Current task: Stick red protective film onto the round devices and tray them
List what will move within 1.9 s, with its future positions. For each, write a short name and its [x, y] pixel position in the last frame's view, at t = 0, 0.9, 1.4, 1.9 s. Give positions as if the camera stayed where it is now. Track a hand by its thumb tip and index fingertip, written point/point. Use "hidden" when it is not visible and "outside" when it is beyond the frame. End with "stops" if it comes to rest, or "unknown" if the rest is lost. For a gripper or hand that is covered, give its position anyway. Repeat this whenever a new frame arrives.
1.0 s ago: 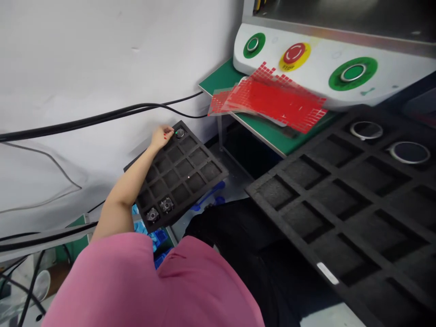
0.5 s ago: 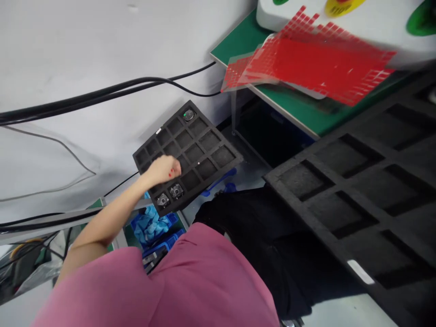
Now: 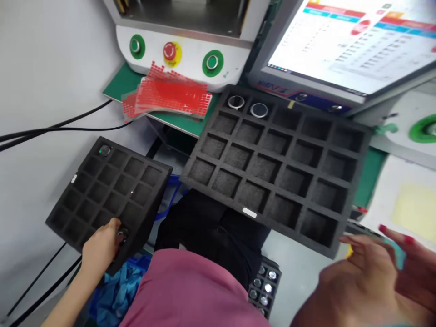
round black and silver smartwatch body: [122, 235] [259, 226] [273, 231] [261, 210]
left hand: [115, 232]/[119, 229] [263, 234]/[260, 237] [283, 245]/[282, 234] [274, 207]/[268, 218]
right hand: [354, 228]/[395, 240] [281, 235]/[359, 232] [276, 249]/[364, 278] [369, 233]/outside

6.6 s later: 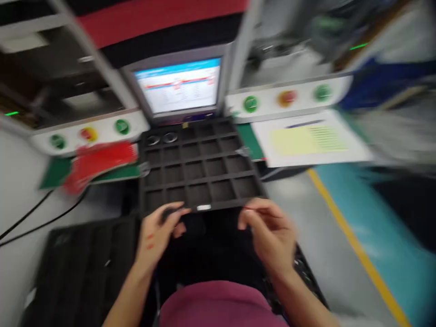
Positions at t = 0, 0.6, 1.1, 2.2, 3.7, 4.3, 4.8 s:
round black and silver smartwatch body: [170, 214] [203, 218] [205, 216] [205, 213] [200, 210] [208, 216] [213, 221]
left hand: [189, 208]/[191, 204] [198, 219]/[210, 195] [206, 229]/[204, 191] [205, 223]/[201, 187] [203, 218]/[203, 188] [199, 211]/[219, 202] [222, 234]/[226, 217]
right hand: [238, 211]/[242, 213] [206, 231]/[210, 238] [206, 224]/[212, 234] [204, 217]/[209, 227] [200, 216]/[207, 226] [220, 208]/[219, 200] [208, 219]/[201, 217]

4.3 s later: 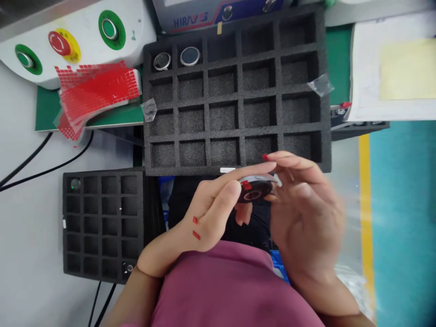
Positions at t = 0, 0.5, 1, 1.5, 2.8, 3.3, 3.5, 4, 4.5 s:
round black and silver smartwatch body: [255, 188] [262, 195] [276, 200] [288, 216] [290, 216] [256, 188] [199, 131] [192, 113] [190, 112]
left hand: [244, 180]/[277, 167] [274, 216]/[282, 191] [279, 218]/[288, 201] [270, 223]/[289, 214] [273, 224]/[282, 211] [255, 196]/[260, 194] [209, 130]/[209, 133] [216, 107]/[213, 107] [275, 159]/[269, 162]
right hand: [293, 181]/[281, 165] [255, 193]/[245, 190] [264, 199]/[261, 198] [269, 205]/[272, 219] [278, 222]/[277, 222] [249, 194]/[244, 182] [293, 164]/[320, 158] [304, 156]/[327, 147] [288, 164]/[326, 146]

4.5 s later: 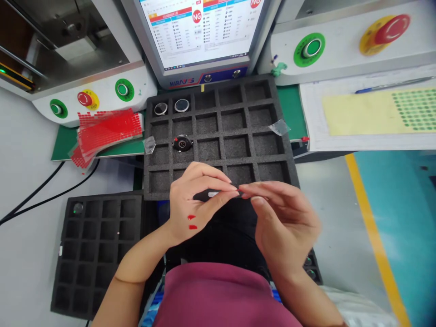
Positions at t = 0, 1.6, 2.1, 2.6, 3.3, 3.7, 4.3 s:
round black and silver smartwatch body: [121, 307] [121, 307] [124, 323] [168, 235] [228, 207] stops
left hand: [238, 191]/[234, 193] [115, 302]/[118, 300] [132, 325]/[126, 317] [180, 234]/[176, 219] [225, 225]/[236, 193] [226, 226]/[234, 192] [226, 226]/[233, 190]

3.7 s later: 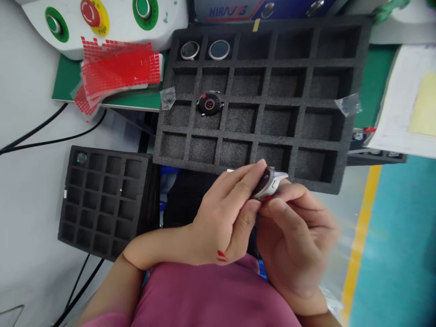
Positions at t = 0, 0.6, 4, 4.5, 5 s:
round black and silver smartwatch body: [268, 183] [267, 181] [229, 198] [207, 201] [234, 195]
right hand: [271, 197]/[269, 209] [269, 194]/[268, 206] [211, 187]/[205, 190] [203, 209]/[188, 199] [228, 221]/[245, 173]

